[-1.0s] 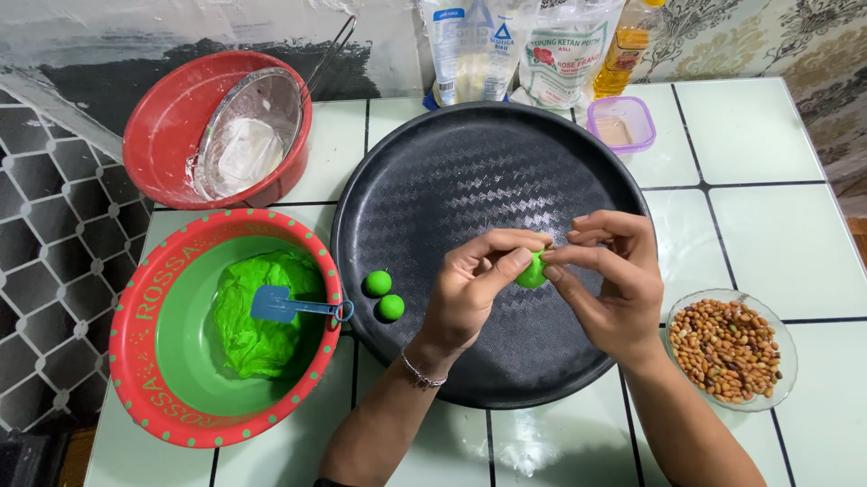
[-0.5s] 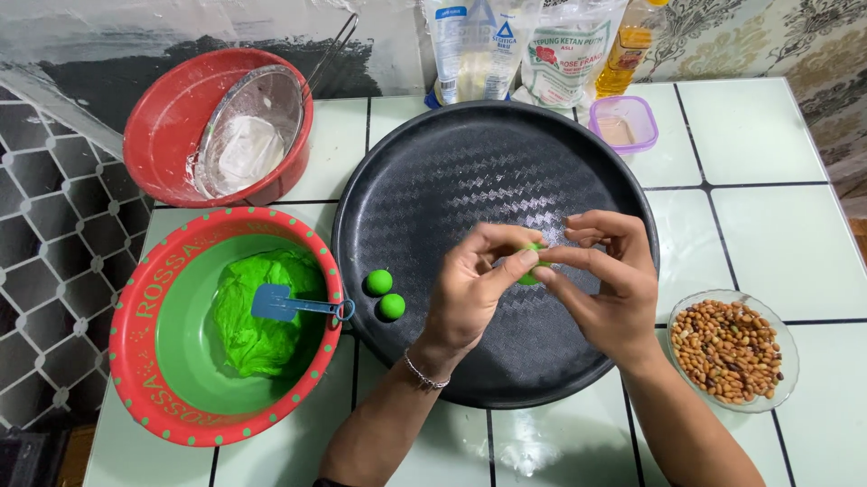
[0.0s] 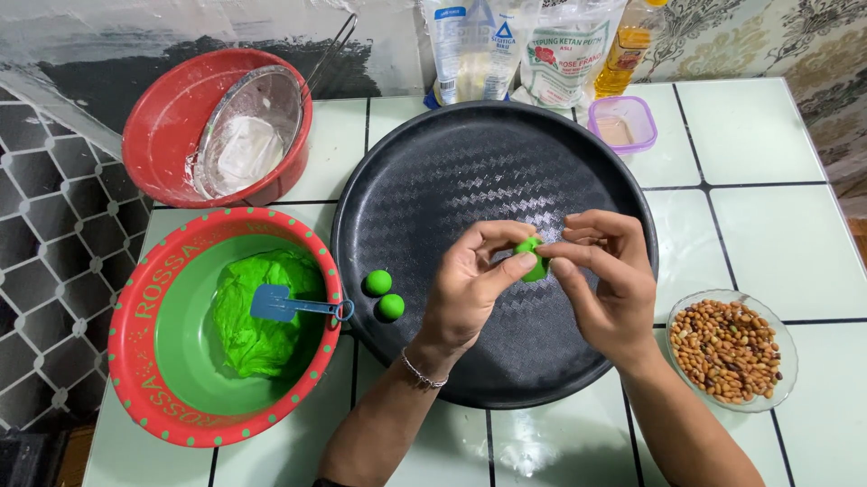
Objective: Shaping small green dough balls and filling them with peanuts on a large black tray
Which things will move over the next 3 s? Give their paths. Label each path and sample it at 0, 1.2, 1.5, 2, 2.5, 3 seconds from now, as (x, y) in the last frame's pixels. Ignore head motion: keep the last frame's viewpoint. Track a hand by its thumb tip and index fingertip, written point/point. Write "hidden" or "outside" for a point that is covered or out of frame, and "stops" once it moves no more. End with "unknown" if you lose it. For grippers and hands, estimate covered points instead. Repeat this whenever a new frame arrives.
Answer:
green dough ball: (531, 260) (545, 266) (537, 258) (512, 236) (524, 256) (510, 246)
left hand: (530, 258)/(524, 236) (537, 258)/(542, 236) (535, 256)/(530, 226) (496, 235)/(505, 208) (512, 246)/(519, 232) (500, 240)/(496, 216)
right hand: (555, 254)/(545, 249) (568, 253)/(553, 246) (555, 253)/(552, 241) (533, 264)/(539, 217) (524, 273)/(541, 223) (520, 287)/(540, 211)

